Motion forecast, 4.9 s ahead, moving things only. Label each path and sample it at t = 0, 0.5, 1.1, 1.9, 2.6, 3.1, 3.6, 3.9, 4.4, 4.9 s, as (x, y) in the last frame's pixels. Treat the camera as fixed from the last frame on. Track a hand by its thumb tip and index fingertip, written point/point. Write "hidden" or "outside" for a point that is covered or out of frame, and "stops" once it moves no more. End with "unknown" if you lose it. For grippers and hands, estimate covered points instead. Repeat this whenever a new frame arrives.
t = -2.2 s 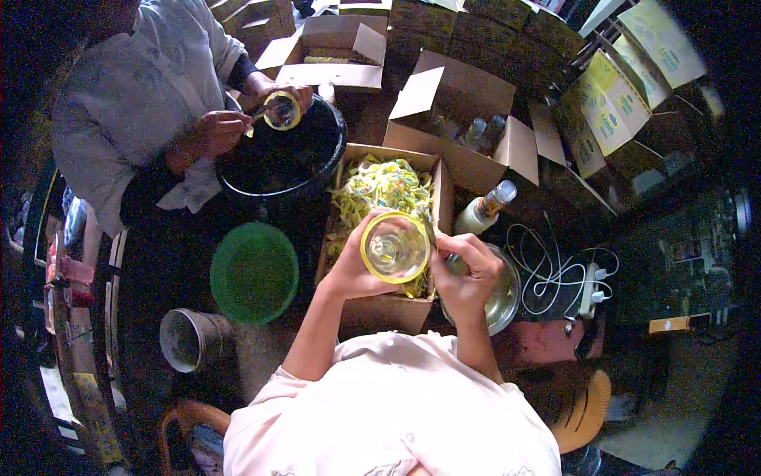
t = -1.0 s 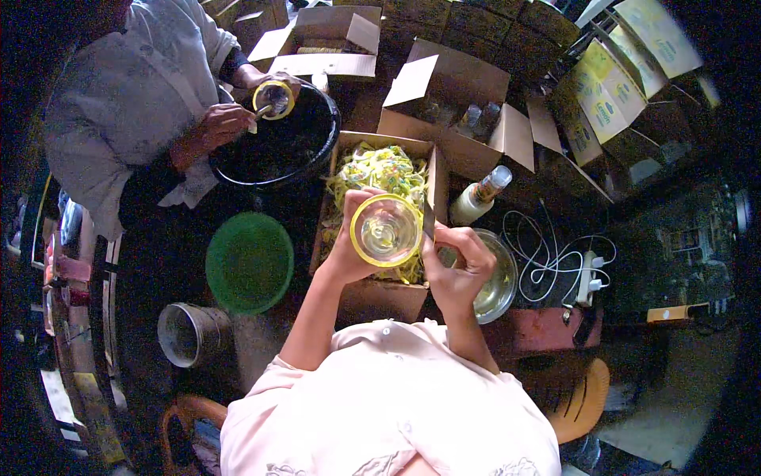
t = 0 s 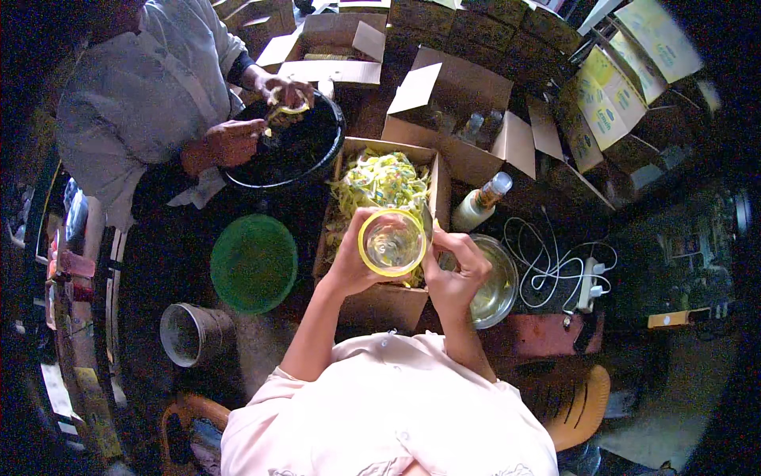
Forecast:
clear glass bottle with yellow band: (392, 243) (391, 235) (392, 234) (393, 238) (397, 238) (391, 222) (399, 234) (395, 225) (396, 221) (387, 224)
small metal blade: (429, 230) (430, 229) (431, 221) (428, 216) (428, 212) (430, 216) (431, 212) (437, 209) (434, 211) (434, 215)
left hand: (411, 276)/(388, 217) (408, 264)/(380, 206) (417, 263)/(388, 205) (409, 269)/(391, 210) (408, 272)/(402, 208) (403, 251)/(397, 198) (413, 264)/(408, 207) (411, 259)/(397, 194) (415, 250)/(390, 186) (409, 252)/(391, 195)
right hand: (425, 244)/(433, 232) (430, 248)/(436, 237) (432, 239)/(437, 228) (427, 234)/(432, 219) (429, 229)/(433, 217) (426, 230)/(434, 221) (432, 229)/(436, 214) (434, 220)/(443, 213) (429, 227)/(436, 216) (430, 229)/(439, 220)

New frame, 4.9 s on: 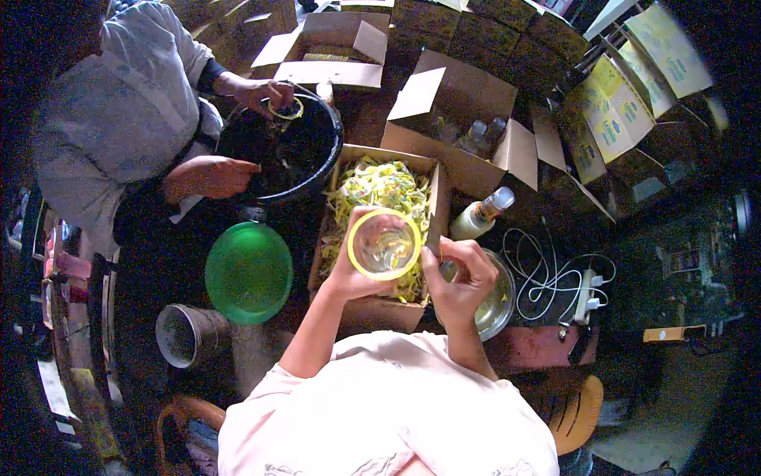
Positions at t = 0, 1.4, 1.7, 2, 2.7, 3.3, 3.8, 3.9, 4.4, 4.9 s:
clear glass bottle with yellow band: (384, 245) (395, 251) (393, 247) (394, 254) (367, 238) (370, 240) (363, 254) (366, 257) (380, 255) (384, 256)
small metal blade: (433, 238) (442, 235) (434, 241) (432, 239) (408, 227) (411, 243) (419, 253) (411, 246) (412, 236) (419, 234)
left hand: (405, 273)/(389, 215) (410, 285)/(393, 213) (408, 281)/(390, 212) (404, 286)/(393, 216) (387, 259)/(363, 210) (391, 262)/(367, 208) (395, 276)/(370, 218) (397, 281)/(370, 217) (400, 279)/(377, 213) (399, 286)/(382, 220)
right hand: (428, 252)/(437, 244) (435, 251)/(445, 240) (431, 259)/(439, 250) (432, 256)/(436, 247) (419, 258)/(412, 212) (419, 265)/(405, 228) (420, 260)/(428, 253) (418, 259)/(423, 253) (420, 249)/(420, 241) (423, 249)/(425, 239)

